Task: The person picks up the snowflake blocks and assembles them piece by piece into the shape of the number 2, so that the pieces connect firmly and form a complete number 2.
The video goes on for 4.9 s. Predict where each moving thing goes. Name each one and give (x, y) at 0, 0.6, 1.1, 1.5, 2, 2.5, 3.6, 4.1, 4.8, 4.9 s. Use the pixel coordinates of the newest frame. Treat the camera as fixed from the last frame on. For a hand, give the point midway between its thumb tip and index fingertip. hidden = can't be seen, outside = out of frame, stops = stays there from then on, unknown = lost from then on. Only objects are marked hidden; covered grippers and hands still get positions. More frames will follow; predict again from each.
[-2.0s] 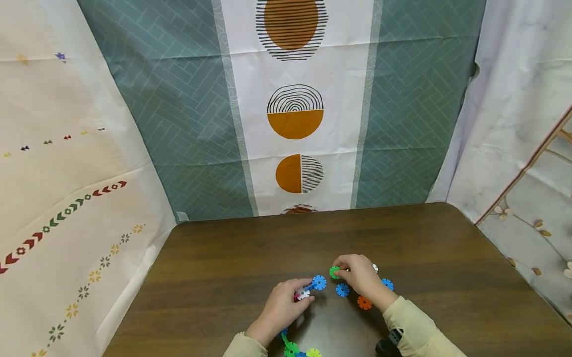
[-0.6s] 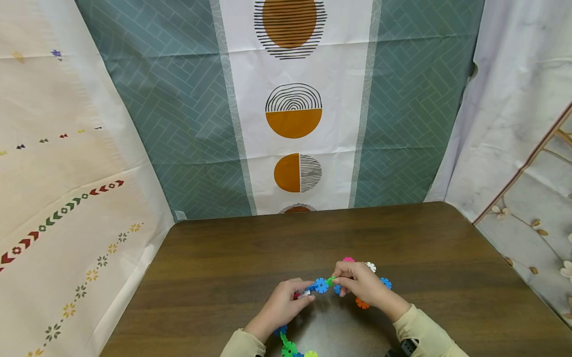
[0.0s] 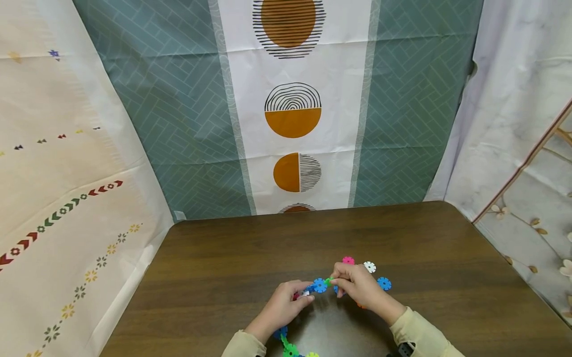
multicolored snowflake block chain: (301, 295) (300, 296) (298, 295) (298, 295) (282, 335) (282, 336) (279, 331) (278, 330) (281, 341) (281, 342)
blue snowflake block: (337, 289) (337, 289) (337, 289) (345, 283) (342, 275) (340, 284) stops
left hand: (314, 292) (313, 293) (309, 292) (309, 293) (315, 293) (314, 293) (310, 291) (309, 289) (326, 288) (327, 291)
right hand: (330, 284) (324, 283) (336, 292) (342, 285) (339, 275) (335, 281) (332, 280) stops

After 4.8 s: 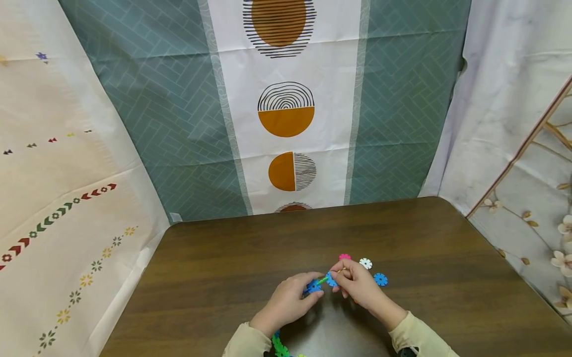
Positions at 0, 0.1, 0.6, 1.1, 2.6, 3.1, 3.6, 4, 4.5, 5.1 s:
multicolored snowflake block chain: (278, 339) (278, 340) (278, 339) (277, 342) (293, 283) (290, 267) (293, 256) (302, 251) (298, 249) (297, 250)
green snowflake block: (322, 281) (321, 282) (322, 282) (320, 286) (325, 285) (321, 286) (318, 291) (317, 290) (312, 287) (313, 288)
blue snowflake block: (332, 280) (331, 281) (332, 281) (329, 283) (333, 288) (328, 292) (325, 298) (322, 299) (316, 295) (317, 296)
orange snowflake block: (358, 298) (358, 298) (358, 298) (358, 298) (358, 298) (358, 298) (358, 298) (358, 297) (358, 296) (343, 290)
left hand: (322, 286) (323, 288) (322, 292) (322, 293) (309, 279) (323, 294) (322, 295) (320, 297) (314, 294) (315, 294)
right hand: (327, 276) (327, 276) (327, 277) (325, 280) (330, 283) (325, 290) (321, 299) (326, 300) (353, 300) (341, 290)

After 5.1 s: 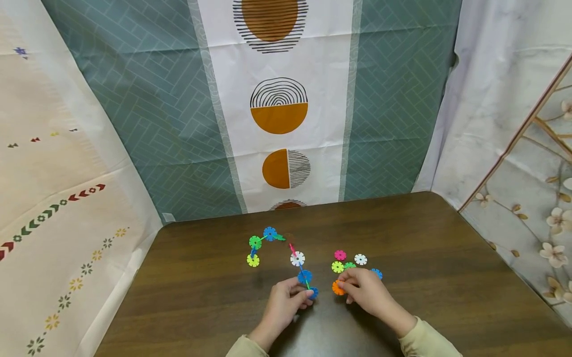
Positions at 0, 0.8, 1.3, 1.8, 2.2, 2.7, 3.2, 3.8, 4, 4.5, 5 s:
orange snowflake block: (338, 288) (321, 289) (319, 288) (319, 288) (319, 287) (318, 285) (313, 283) (313, 283) (316, 284) stops
blue snowflake block: (376, 274) (376, 274) (376, 274) (376, 274) (376, 274) (376, 274) (375, 273) (354, 274) (340, 273) (323, 276) (317, 278)
right hand: (336, 287) (316, 286) (314, 288) (315, 288) (315, 287) (324, 281) (367, 275) (351, 273) (338, 272) (323, 275) (314, 277)

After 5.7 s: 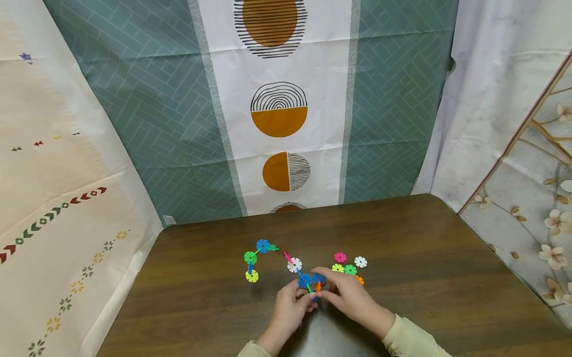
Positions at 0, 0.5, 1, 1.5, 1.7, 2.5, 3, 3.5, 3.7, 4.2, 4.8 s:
white snowflake block: (360, 262) (360, 262) (360, 262) (357, 262) (340, 263) (325, 274) (323, 272) (323, 275) (322, 277) (322, 272) (316, 270)
right hand: (311, 283) (341, 270) (355, 265) (353, 264) (338, 263) (321, 272) (317, 272) (318, 275) (318, 276) (319, 272) (353, 282)

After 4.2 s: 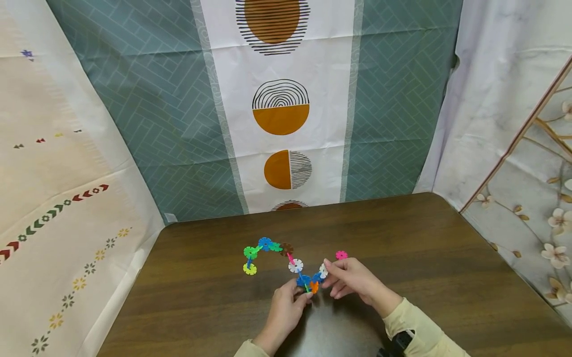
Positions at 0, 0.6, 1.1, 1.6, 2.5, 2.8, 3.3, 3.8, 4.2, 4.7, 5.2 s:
orange snowflake block: hidden (356, 280) (347, 267) (328, 258) (323, 260) stops
right hand: (321, 271) (355, 281) (344, 269) (327, 260) (314, 267) (315, 267) stops

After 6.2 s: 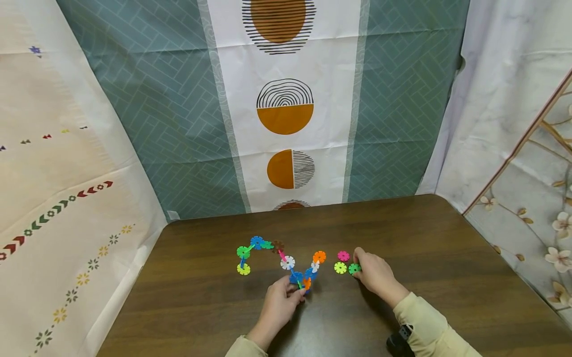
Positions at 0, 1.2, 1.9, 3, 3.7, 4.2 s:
orange snowflake block: (319, 257) (327, 266) (323, 264) stops
green snowflake block: (354, 269) (334, 259) (331, 256) stops
right hand: (352, 271) (329, 256) (325, 254) stops

